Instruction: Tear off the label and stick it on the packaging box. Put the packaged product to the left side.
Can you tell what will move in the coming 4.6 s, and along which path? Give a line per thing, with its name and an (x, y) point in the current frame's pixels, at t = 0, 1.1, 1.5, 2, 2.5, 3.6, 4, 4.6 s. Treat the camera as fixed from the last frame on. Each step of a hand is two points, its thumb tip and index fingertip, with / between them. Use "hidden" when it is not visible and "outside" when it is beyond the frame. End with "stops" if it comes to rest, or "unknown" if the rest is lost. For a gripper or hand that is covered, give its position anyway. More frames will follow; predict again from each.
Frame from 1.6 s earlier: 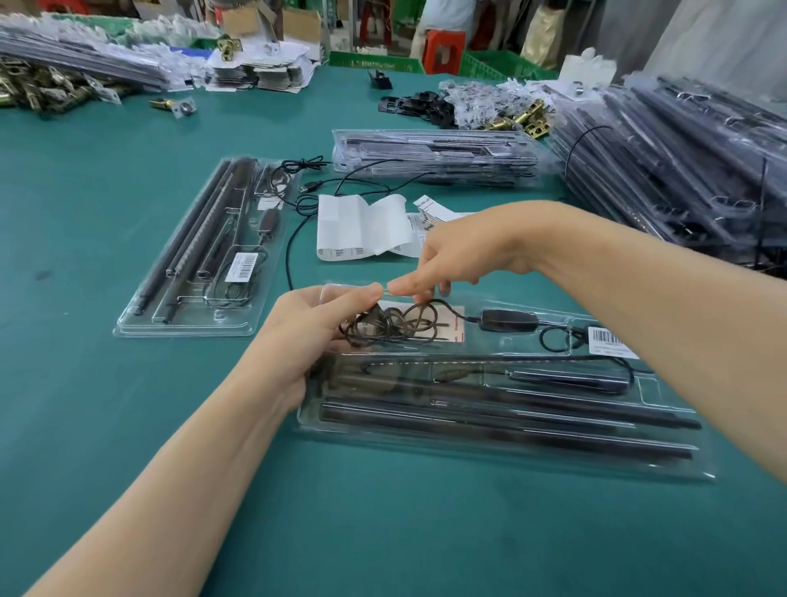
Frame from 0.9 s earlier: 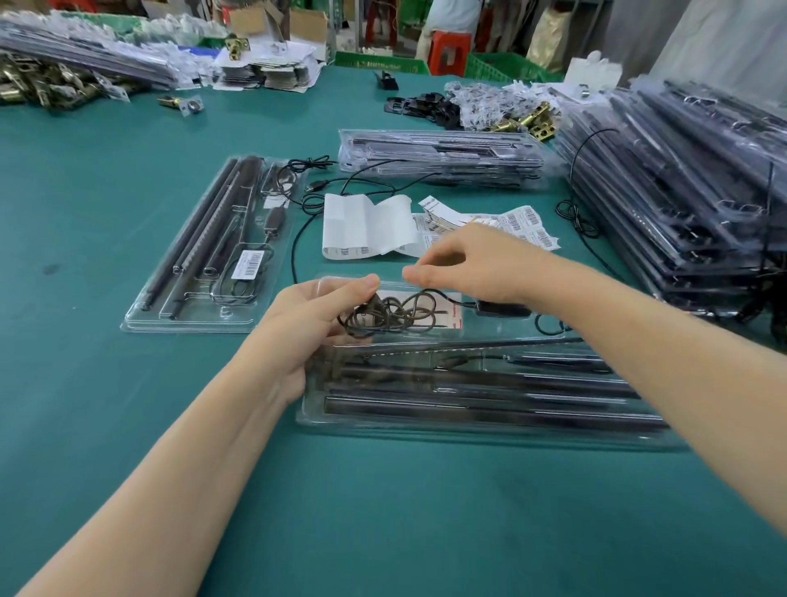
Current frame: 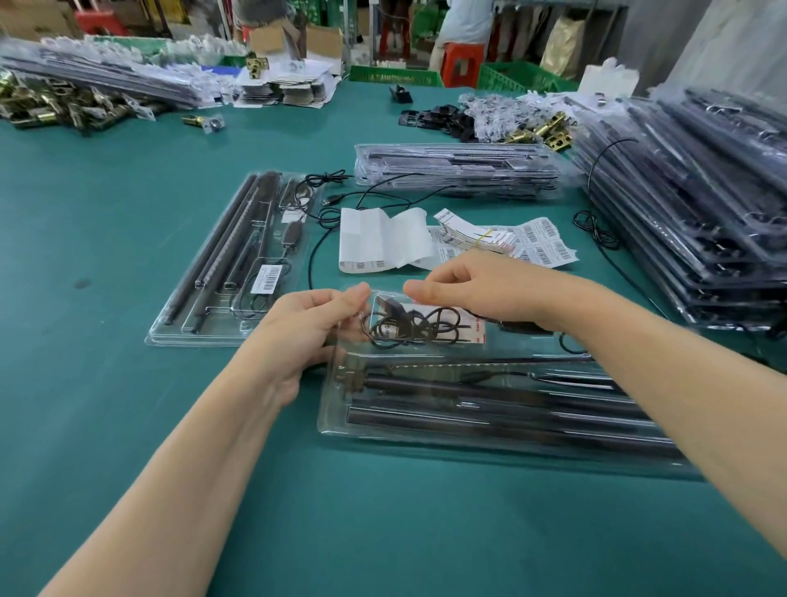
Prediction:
clear blister pack with barcode label: (510, 384) (513, 383) (481, 372) (422, 352) (370, 337) (247, 248) (244, 245) (221, 251)
clear blister pack with barcode label: (234, 255) (234, 255) (234, 255) (234, 255) (234, 255) (234, 255) (234, 255) (215, 266)
left hand: (371, 285)/(367, 310) (375, 300)/(380, 309) (335, 283)/(339, 288) (244, 260)/(264, 252) (195, 248)/(207, 241) (171, 239)/(202, 276) (220, 269)/(174, 253) (197, 279)/(174, 272)
right hand: (398, 283)/(427, 318) (391, 332)/(392, 310) (524, 340)/(543, 351) (490, 313)/(494, 335) (506, 311)/(495, 327) (290, 272)/(286, 287) (264, 287)/(295, 313) (246, 295)/(259, 315)

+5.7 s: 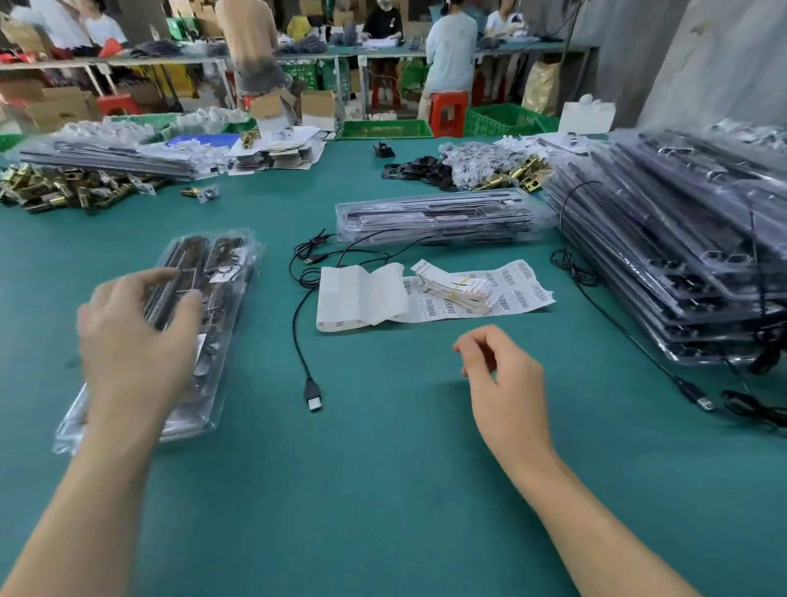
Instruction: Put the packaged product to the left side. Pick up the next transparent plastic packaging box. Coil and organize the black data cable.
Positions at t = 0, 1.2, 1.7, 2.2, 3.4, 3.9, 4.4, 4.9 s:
clear blister pack with black lamp parts: (435, 212) (450, 184) (474, 191) (525, 204) (578, 408) (552, 419) stops
black USB cable: (310, 278) (351, 250) (340, 302) (320, 399) (289, 421) (305, 525) (341, 531) (315, 555)
left hand: (193, 291)/(166, 268) (366, 174)/(356, 178) unknown
right hand: (463, 342)/(458, 357) (462, 329)/(460, 352) (458, 333)/(457, 354) (639, 282)/(523, 252) (552, 414)/(530, 417) (523, 460)/(492, 492) (404, 586)/(398, 519) (389, 470)/(393, 470)

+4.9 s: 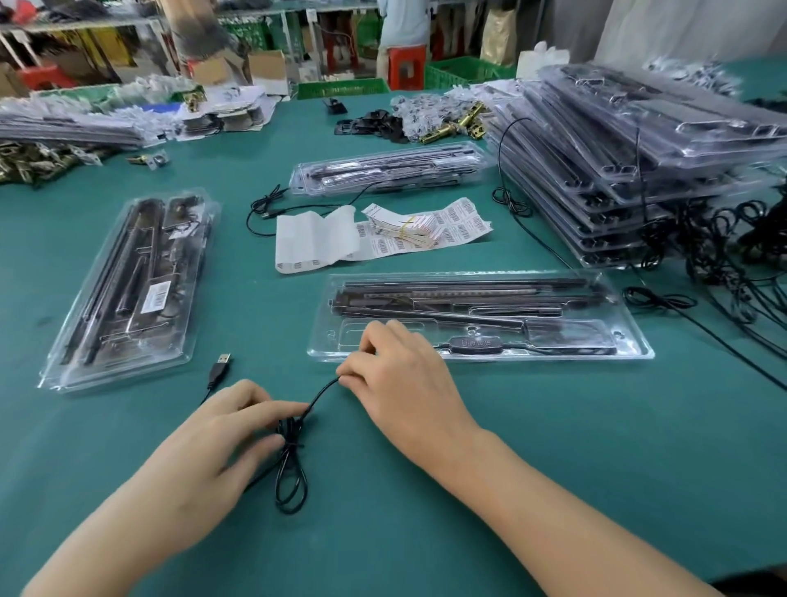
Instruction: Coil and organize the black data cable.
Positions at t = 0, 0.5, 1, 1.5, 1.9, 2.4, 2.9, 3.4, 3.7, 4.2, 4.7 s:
black USB cable: (290, 453) (306, 418) (320, 379) (309, 385) (311, 383) (309, 373) (310, 366) (317, 396) (312, 439) (325, 469) (359, 471)
left hand: (273, 443)/(311, 412) (318, 441)/(279, 410) (336, 396)/(350, 349) (325, 404)/(328, 384) (326, 406)/(326, 369) (315, 390)/(319, 364) (315, 381)/(322, 362) (319, 418)/(329, 380) (294, 425)/(329, 407) (363, 407)/(366, 404) (412, 415)/(416, 415)
right hand: (343, 371)/(349, 374) (348, 361)/(351, 371) (344, 370)/(363, 369) (349, 369)/(344, 355) (369, 377)/(372, 368) (389, 368)/(394, 341) (389, 363)/(396, 348) (394, 363)/(396, 348) (394, 362)/(396, 346) (450, 354)/(436, 330) (451, 355)/(437, 340)

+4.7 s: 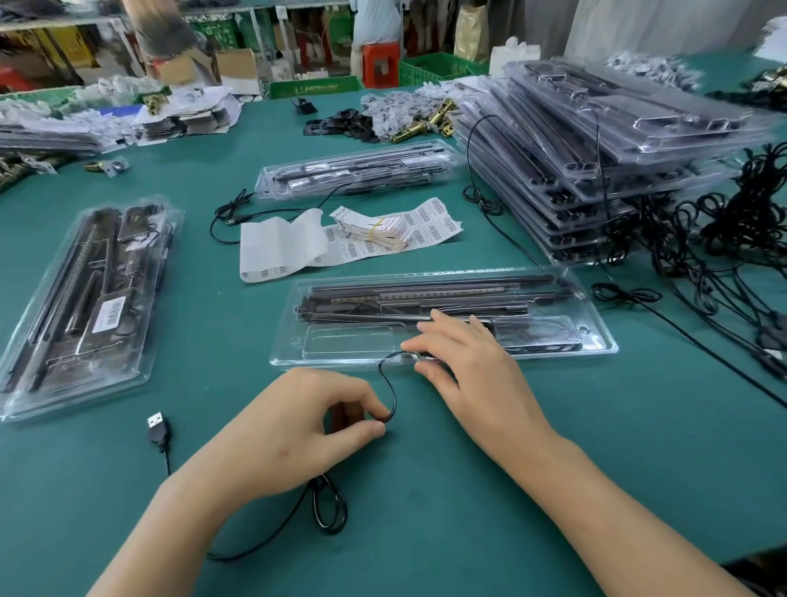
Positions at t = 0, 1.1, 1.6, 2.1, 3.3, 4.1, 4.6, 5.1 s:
black USB cable: (323, 490) (373, 407) (366, 386) (376, 384) (362, 349) (371, 339) (370, 339) (364, 343)
left hand: (378, 427)/(383, 427) (386, 356)/(392, 324) (332, 336)/(334, 355) (366, 390)/(355, 396) (368, 353)/(353, 336) (318, 358)/(330, 348) (309, 354)/(349, 371) (361, 357)/(357, 348)
right hand: (421, 361)/(406, 346) (385, 363)/(378, 358) (358, 354)/(373, 368) (367, 352)/(363, 360) (374, 357)/(364, 366) (367, 352)/(375, 364) (364, 351)/(374, 367) (361, 351)/(357, 361)

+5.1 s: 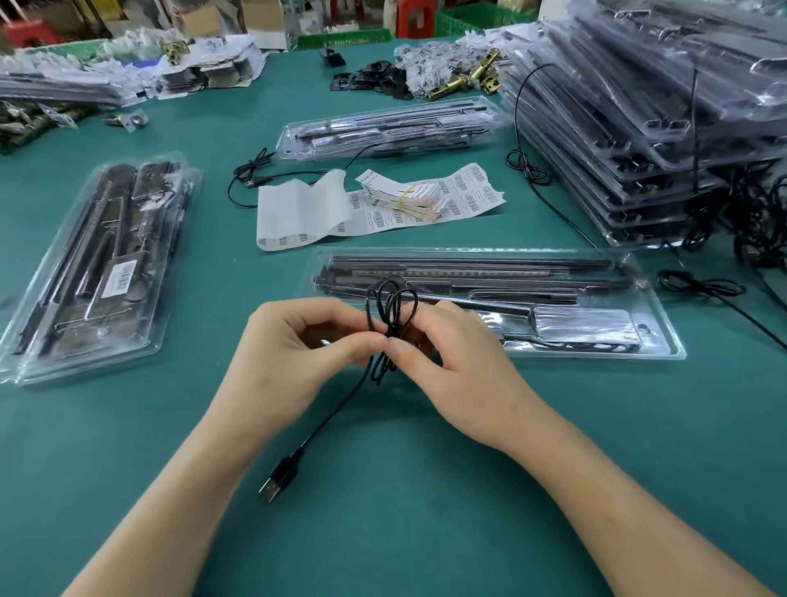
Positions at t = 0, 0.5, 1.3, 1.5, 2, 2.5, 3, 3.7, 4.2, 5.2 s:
black USB cable: (389, 327) (387, 321) (393, 331) (391, 327) (386, 329) (378, 333) (361, 349) (345, 383) (373, 380) (378, 379)
left hand: (385, 344)/(381, 333) (402, 340)/(388, 326) (308, 380)/(310, 366) (303, 336)/(288, 311) (397, 358)/(369, 340) (396, 351)/(383, 305) (369, 356)/(350, 343) (352, 391)/(337, 383) (357, 386)/(357, 376) (360, 385)/(353, 385)
right hand: (384, 336)/(379, 346) (375, 355)/(373, 340) (378, 339)/(390, 349) (380, 338)/(390, 350) (382, 337)/(378, 342) (376, 357)/(392, 351) (357, 383)/(366, 352) (368, 381)/(378, 371) (411, 376)/(413, 388) (425, 339)/(433, 348)

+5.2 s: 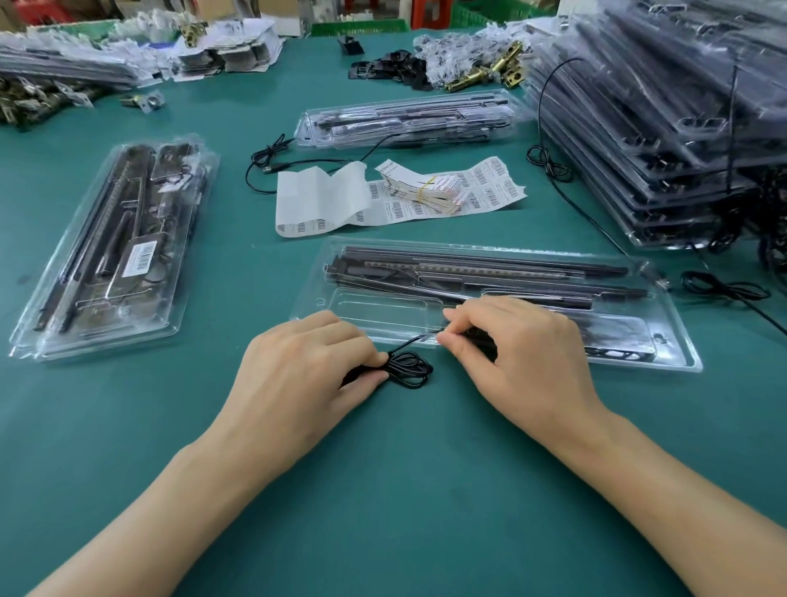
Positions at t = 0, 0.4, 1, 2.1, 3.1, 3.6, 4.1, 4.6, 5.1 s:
black USB cable: (398, 368) (397, 359) (398, 344) (396, 345) (398, 324) (399, 323) (380, 316) (367, 309) (367, 306)
left hand: (380, 374)/(374, 374) (377, 357)/(366, 357) (372, 327)/(360, 340) (367, 327)/(358, 331) (363, 292)/(333, 330) (379, 303)/(378, 292) (378, 308)/(377, 303) (348, 321)/(340, 258) (340, 313)/(328, 246)
right hand: (448, 331)/(455, 340) (448, 327)/(458, 336) (450, 323)/(461, 332) (449, 321)/(459, 331) (450, 321)/(460, 330) (452, 320)/(461, 328) (390, 329)/(430, 302) (405, 322)/(438, 313) (399, 323)/(428, 311)

